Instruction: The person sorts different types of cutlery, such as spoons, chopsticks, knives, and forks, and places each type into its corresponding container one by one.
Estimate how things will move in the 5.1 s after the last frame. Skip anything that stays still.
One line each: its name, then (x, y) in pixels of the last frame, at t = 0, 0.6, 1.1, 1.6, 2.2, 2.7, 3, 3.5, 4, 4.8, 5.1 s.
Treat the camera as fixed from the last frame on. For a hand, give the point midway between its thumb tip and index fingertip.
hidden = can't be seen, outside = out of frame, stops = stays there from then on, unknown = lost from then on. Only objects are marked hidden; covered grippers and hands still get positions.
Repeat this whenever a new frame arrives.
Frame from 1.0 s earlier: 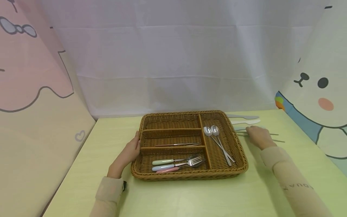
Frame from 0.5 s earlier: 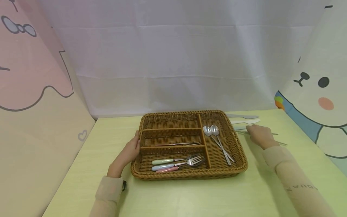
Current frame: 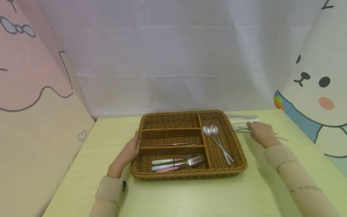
metal chopstick with pale green handle: (264, 134) (258, 128) (243, 125) (226, 126) (205, 128) (189, 132) (185, 134) (181, 138) (178, 141) stops
right hand: (253, 131) (246, 125) (228, 123) (211, 126) (192, 129) (180, 135) (175, 138) (172, 143) (172, 143) (183, 133) (192, 128)

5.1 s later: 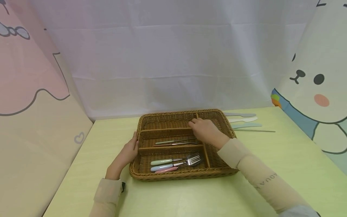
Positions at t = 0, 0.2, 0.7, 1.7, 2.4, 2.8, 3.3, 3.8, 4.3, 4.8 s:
right hand: (191, 127) (197, 125) (215, 122) (241, 126) (246, 131) (247, 131) (248, 131) (249, 131) (248, 127) (242, 123)

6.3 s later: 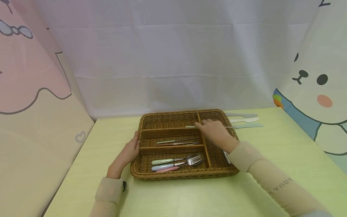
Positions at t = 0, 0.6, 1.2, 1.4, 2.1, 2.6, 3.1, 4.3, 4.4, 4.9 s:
metal chopstick with pale green handle: (211, 127) (198, 130) (182, 138) (181, 139) (180, 141) (178, 142) stops
right hand: (199, 128) (189, 131) (176, 140) (175, 141) (175, 142) (176, 143) (183, 135) (223, 116) (226, 118) (236, 122)

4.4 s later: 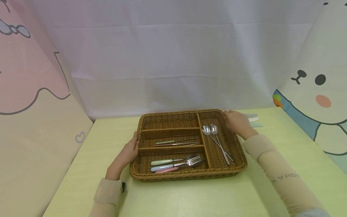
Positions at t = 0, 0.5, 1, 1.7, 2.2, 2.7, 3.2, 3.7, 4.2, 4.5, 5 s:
pale blue-green knife: (248, 126) (248, 126) (248, 126) (248, 127) (251, 129) (253, 130) (252, 125) (245, 120) (230, 117) (221, 116) (205, 118)
right hand: (225, 118) (235, 122) (237, 126) (240, 128) (241, 127) (247, 127) (247, 124) (239, 119) (223, 117) (212, 117) (198, 121)

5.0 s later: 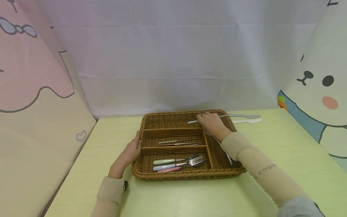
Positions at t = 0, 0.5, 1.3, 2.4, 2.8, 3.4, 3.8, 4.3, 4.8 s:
pale blue-green knife: (208, 119) (196, 121) (187, 124) (184, 125) (183, 126) hidden hidden hidden hidden
right hand: (200, 121) (189, 123) (181, 127) (179, 129) (177, 129) (185, 123) (197, 118) (216, 116) (232, 115)

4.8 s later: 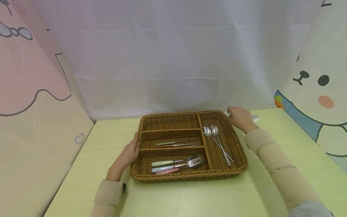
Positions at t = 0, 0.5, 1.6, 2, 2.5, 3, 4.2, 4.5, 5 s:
white knife: (246, 121) (246, 121) (248, 125) (249, 127) (250, 127) (251, 126) (249, 115) (243, 113) (225, 113)
right hand: (230, 115) (237, 122) (236, 123) (237, 125) (240, 125) (243, 123) (239, 116) (231, 116) (214, 116)

